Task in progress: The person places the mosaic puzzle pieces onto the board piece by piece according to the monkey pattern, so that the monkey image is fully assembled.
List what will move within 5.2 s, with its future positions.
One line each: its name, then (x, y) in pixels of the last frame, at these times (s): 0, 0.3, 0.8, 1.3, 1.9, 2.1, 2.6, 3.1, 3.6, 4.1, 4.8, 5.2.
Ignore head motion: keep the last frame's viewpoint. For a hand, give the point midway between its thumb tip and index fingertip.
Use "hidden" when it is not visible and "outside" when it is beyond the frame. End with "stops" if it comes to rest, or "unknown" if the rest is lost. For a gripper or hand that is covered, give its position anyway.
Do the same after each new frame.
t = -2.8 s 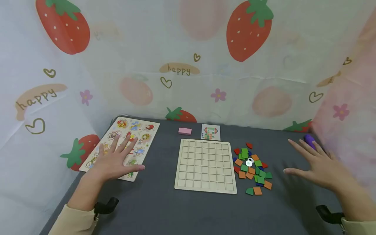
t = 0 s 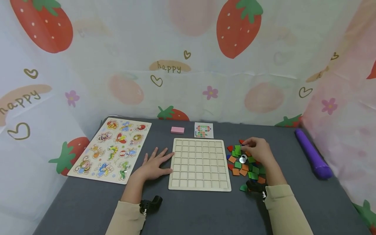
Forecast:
blue semicircle tile: (243, 147) (235, 147) (225, 155) (220, 156) stops
orange square tile: (233, 159) (233, 159) (233, 159) (233, 159) (233, 159) (233, 159) (233, 159) (232, 159) (232, 156) (226, 149) (215, 152) (213, 154)
right hand: (236, 144) (230, 147) (220, 150) (216, 151) (214, 151) (215, 151) (225, 152) (226, 156) (228, 155) (221, 145) (211, 148) (209, 149)

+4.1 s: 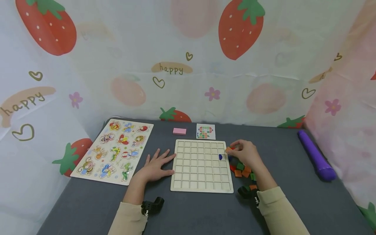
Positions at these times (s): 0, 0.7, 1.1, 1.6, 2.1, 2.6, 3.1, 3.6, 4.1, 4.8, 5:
orange square tile: (229, 150) (217, 154) (215, 156) stops
red quarter-circle tile: (244, 143) (244, 143) (244, 143) (244, 143) (244, 143) (244, 143) (244, 143) (243, 142) (245, 141) (239, 142) (233, 144)
right hand: (223, 147) (213, 150) (211, 151) (211, 151) (218, 145) (230, 138) (235, 139) (235, 140) (239, 138) (232, 140) (227, 141)

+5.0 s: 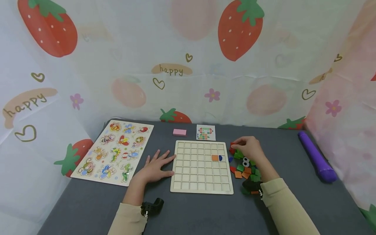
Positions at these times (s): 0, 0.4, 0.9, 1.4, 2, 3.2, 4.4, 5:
red quarter-circle tile: (233, 145) (222, 147) (215, 149) stops
red quarter-circle tile: (233, 169) (233, 169) (233, 169) (233, 169) (233, 169) (232, 168) (230, 159) (223, 159)
right hand: (227, 143) (217, 145) (212, 146) (211, 149) (214, 149) (227, 164) (225, 157) (219, 156)

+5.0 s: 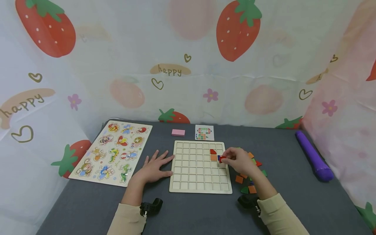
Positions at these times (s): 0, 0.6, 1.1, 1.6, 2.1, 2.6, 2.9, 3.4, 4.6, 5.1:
red quarter-circle tile: (222, 159) (215, 163) stops
dark green square tile: (240, 167) (240, 167) (240, 167) (240, 167) (240, 167) (240, 167) (240, 167) (240, 165) (219, 156) (210, 157)
right hand: (218, 156) (212, 158) (210, 159) (210, 158) (221, 151) (234, 152) (234, 158) (234, 163) (216, 152) (208, 153)

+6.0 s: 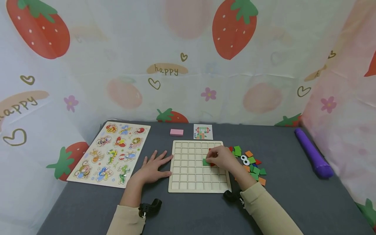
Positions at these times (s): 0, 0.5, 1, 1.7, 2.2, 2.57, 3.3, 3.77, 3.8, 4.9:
round white eye tile: (246, 162) (246, 162) hidden hidden (246, 161) (246, 161) (231, 154) (219, 152) (218, 151) (205, 157)
right hand: (202, 158) (203, 158) (217, 155) (234, 157) (239, 157) (238, 157) (227, 150) (215, 148) (214, 149) (202, 153)

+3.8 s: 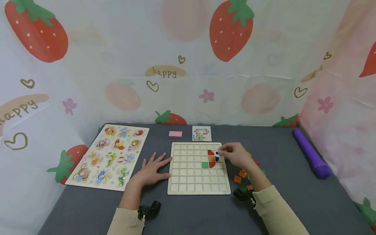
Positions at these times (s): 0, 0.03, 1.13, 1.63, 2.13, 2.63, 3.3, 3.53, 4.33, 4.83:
round white eye tile: (217, 153) (216, 153) (204, 158) stops
light green square tile: (237, 154) (237, 154) (237, 154) (237, 154) (237, 154) (237, 154) (237, 154) (236, 154) (225, 147) (212, 148)
right hand: (214, 150) (213, 150) (201, 154) (205, 153) (219, 153) (232, 154) (232, 151) (231, 152) (221, 146) (209, 145)

